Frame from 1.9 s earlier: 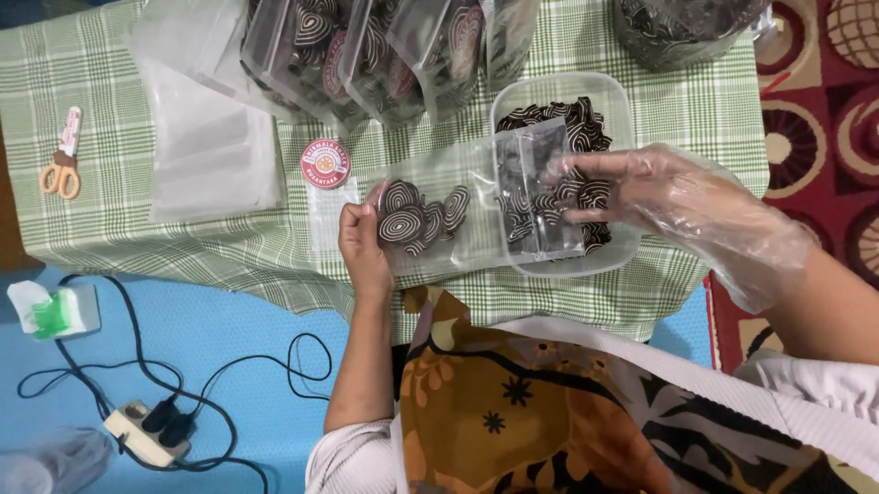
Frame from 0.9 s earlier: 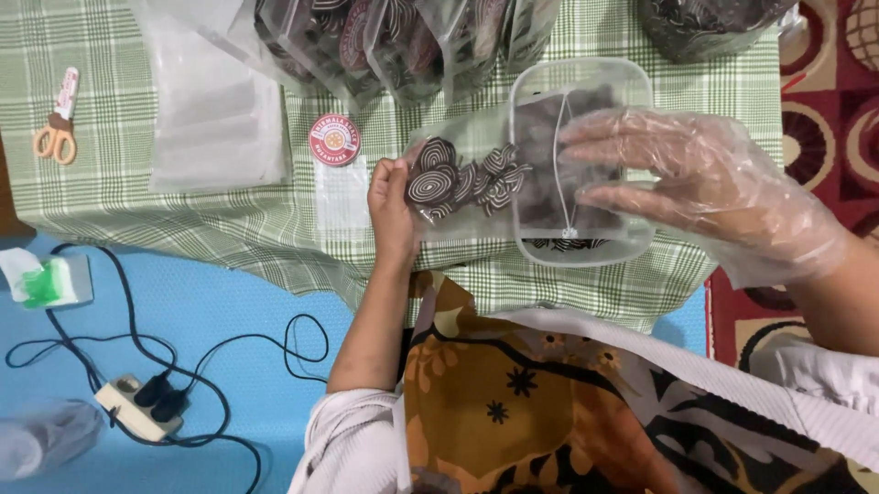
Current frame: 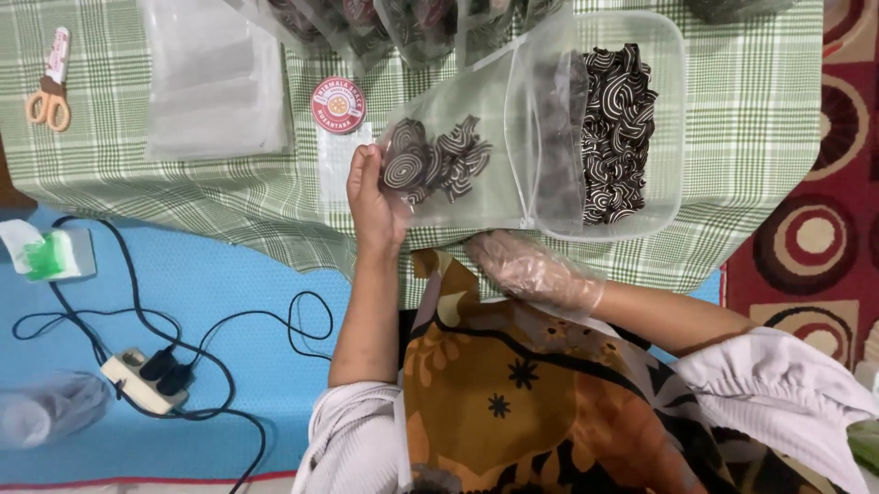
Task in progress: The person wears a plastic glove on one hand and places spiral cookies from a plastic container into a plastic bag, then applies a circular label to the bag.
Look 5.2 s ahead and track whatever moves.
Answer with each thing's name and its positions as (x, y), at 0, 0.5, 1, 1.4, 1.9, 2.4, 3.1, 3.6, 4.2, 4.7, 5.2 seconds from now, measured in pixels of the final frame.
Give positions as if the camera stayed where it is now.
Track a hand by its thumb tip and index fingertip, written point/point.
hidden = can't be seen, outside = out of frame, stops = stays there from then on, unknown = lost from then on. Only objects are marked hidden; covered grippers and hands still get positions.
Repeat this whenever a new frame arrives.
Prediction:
clear plastic zip bag: (481, 148) (485, 149) (483, 146) (514, 158) (520, 185) (517, 195) (524, 178) (520, 172) (514, 164) stops
handful of spiral cookies: (464, 154) (467, 157) (465, 154) (492, 165) (499, 190) (492, 197) hidden hidden hidden hidden hidden
left hand: (371, 145)/(378, 164) (376, 147)/(382, 168) (377, 143)/(381, 163) (396, 151)/(399, 163) (408, 157)/(406, 173) (489, 246)/(433, 125) (512, 244)/(499, 111) (503, 254)/(505, 109) (506, 222)/(504, 103) stops
right hand: (489, 260)/(474, 247) (477, 260)/(470, 247) (594, 202)/(606, 250) (659, 159)/(677, 135) (592, 225)/(559, 193) (574, 248)/(528, 168) (574, 207)/(544, 164) (618, 214)/(586, 191) (585, 216)/(555, 187) (604, 203)/(577, 173) (636, 190)/(626, 177)

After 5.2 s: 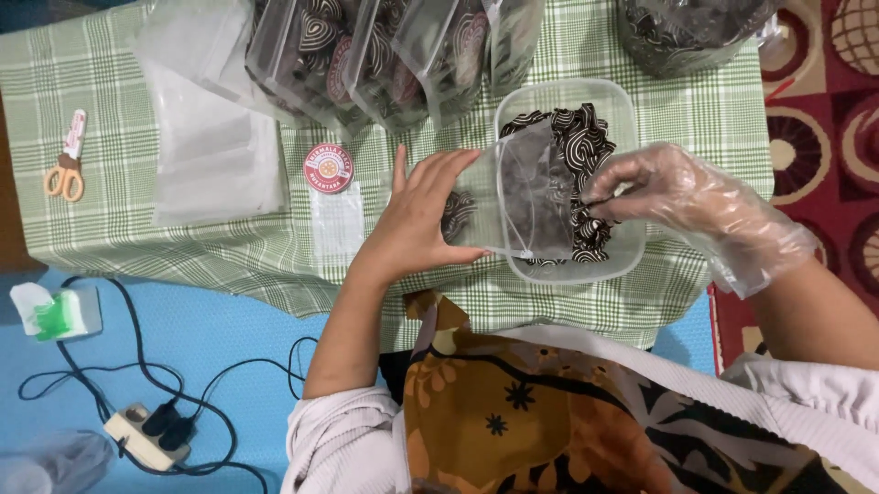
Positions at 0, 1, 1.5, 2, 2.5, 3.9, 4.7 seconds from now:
clear plastic zip bag: (488, 203) (488, 199) (428, 188) (465, 190) (476, 203) (482, 199) (484, 200)
handful of spiral cookies: (599, 202) (472, 213) hidden hidden hidden hidden hidden
handful of spiral cookies: hidden hidden hidden hidden hidden (643, 170) (477, 207)
left hand: (484, 260)/(475, 151) (487, 257)/(478, 151) (448, 256)/(413, 135) (461, 254)/(436, 143) (489, 261)/(482, 149) (506, 257)/(488, 148) (506, 258)/(488, 145)
right hand: (604, 219)/(594, 208) (589, 190)/(572, 163) (604, 154)/(597, 128) (526, 181)/(512, 138) (525, 251)/(490, 195) (622, 177)/(617, 163) (586, 193)/(559, 156)

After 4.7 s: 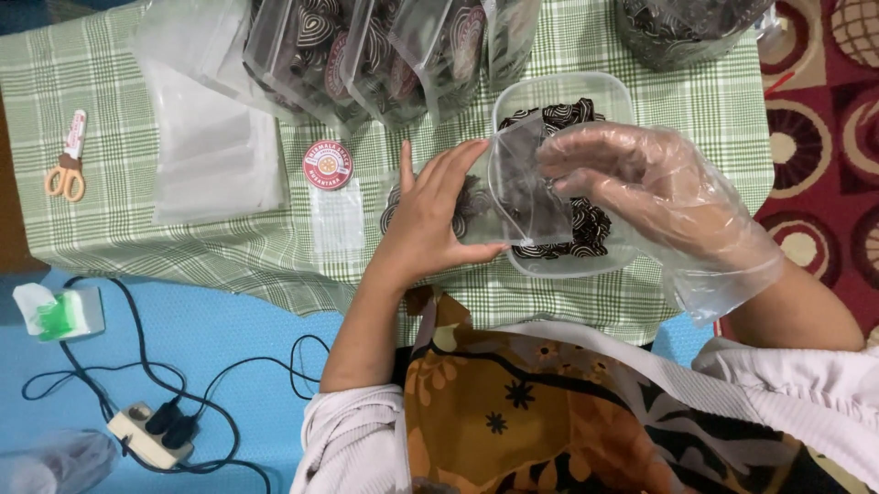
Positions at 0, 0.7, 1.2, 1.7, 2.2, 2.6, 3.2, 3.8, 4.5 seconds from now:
clear plastic zip bag: (481, 196) (389, 187) (471, 198) (474, 202) (482, 202) (483, 201) (484, 201) (480, 211) (496, 247)
handful of spiral cookies: hidden hidden hidden (537, 207) (608, 171) (564, 173) (472, 212) (473, 215) hidden
left hand: (504, 255)/(484, 140) (432, 253)/(357, 131) (494, 258)/(477, 148) (501, 258)/(490, 150) (497, 263)/(489, 153) (502, 262)/(492, 149) (500, 265)/(469, 143) (385, 225)/(387, 228) (363, 222)/(384, 213)
right hand: (582, 188)/(554, 150) (518, 254)/(507, 198) (522, 234)/(490, 202) (517, 224)/(513, 207) (613, 184)/(590, 160) (596, 171)/(563, 152) (586, 189)/(539, 160) (543, 234)/(523, 220) (558, 291)/(515, 206)

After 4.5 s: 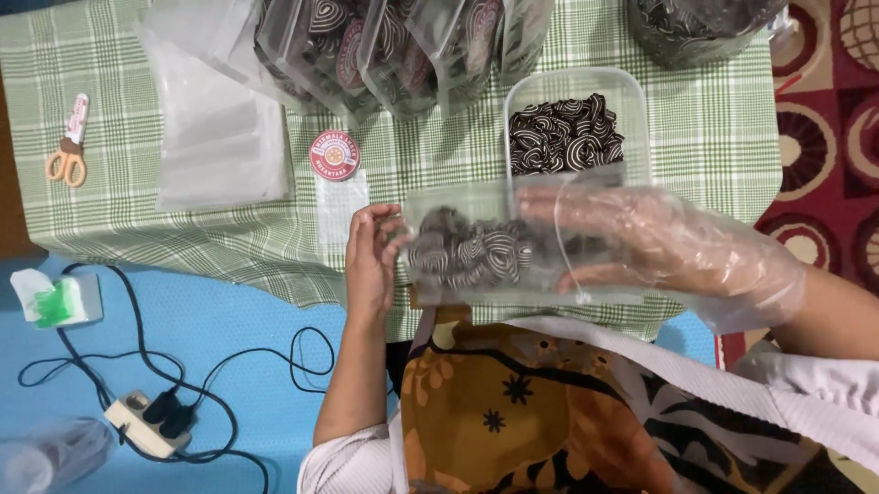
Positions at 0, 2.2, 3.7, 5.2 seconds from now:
clear plastic zip bag: (505, 244) (493, 226) (475, 205) (487, 202)
handful of spiral cookies: hidden hidden (571, 199) (536, 193)
left hand: (367, 217)/(388, 208) (395, 215)/(418, 195) (382, 199)/(408, 197) (392, 206)/(413, 184)
right hand: (571, 290)/(533, 204) (599, 221)/(559, 208) (555, 231)/(548, 223) (607, 181)/(590, 169)

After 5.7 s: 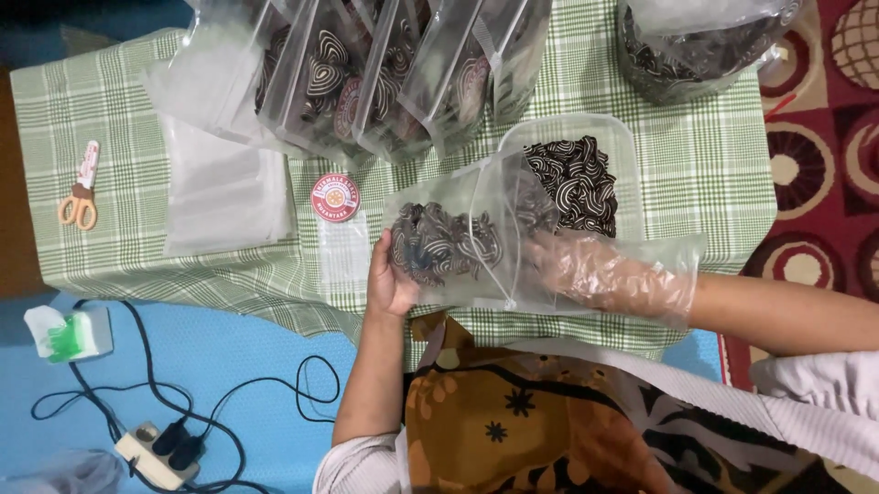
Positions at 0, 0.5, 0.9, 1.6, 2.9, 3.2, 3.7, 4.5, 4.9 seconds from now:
clear plastic zip bag: (471, 236) (481, 238) (470, 236) (500, 222) (507, 231) (465, 226) (479, 229) stops
handful of spiral cookies: hidden hidden (604, 208) (539, 213) hidden hidden hidden hidden hidden
left hand: (382, 229)/(409, 222) (390, 225)/(418, 217) (374, 234)/(397, 226) (404, 230)/(422, 203) (425, 235)/(439, 212) (404, 237)/(432, 222) (401, 225)/(434, 222) (399, 223)/(435, 217) (392, 225)/(425, 219)
right hand: (549, 272)/(514, 261) (545, 261)/(529, 251) (601, 238)/(585, 224) (616, 202)/(581, 162) (587, 228)/(534, 203) (618, 164)/(596, 150) (581, 261)/(534, 240) (512, 243)/(505, 178) (490, 203)/(493, 188)

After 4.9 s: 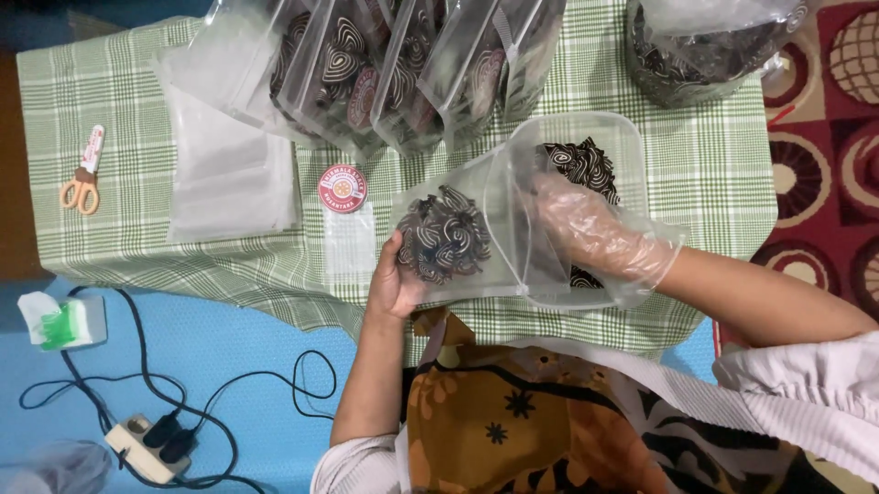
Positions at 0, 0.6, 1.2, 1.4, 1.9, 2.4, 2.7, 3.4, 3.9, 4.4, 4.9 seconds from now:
clear plastic zip bag: (477, 229) (466, 222) (489, 222) (490, 221) (501, 226) (420, 220) (455, 252) (488, 264) (468, 256) (469, 238) (470, 228)
handful of spiral cookies: hidden (575, 185) (608, 168) (604, 169) (522, 234) hidden hidden hidden hidden hidden hidden
left hand: (395, 225)/(427, 221) (380, 230)/(397, 220) (399, 238)/(401, 209) (408, 240)/(405, 208) (416, 239)/(415, 206) (397, 244)/(431, 231) (409, 249)/(419, 246) (411, 233)/(451, 229) (395, 226)/(434, 218) (395, 221)/(424, 212) (401, 220)/(420, 214)
right hand: (498, 203)/(499, 190) (560, 201)/(555, 181) (631, 169)/(606, 147) (618, 175)/(600, 155) (627, 197)/(575, 170) (670, 205)/(623, 177) (621, 221)/(572, 188) (569, 253)/(531, 225) (571, 226)/(552, 228) (559, 266)/(521, 223) (574, 236)/(557, 218)

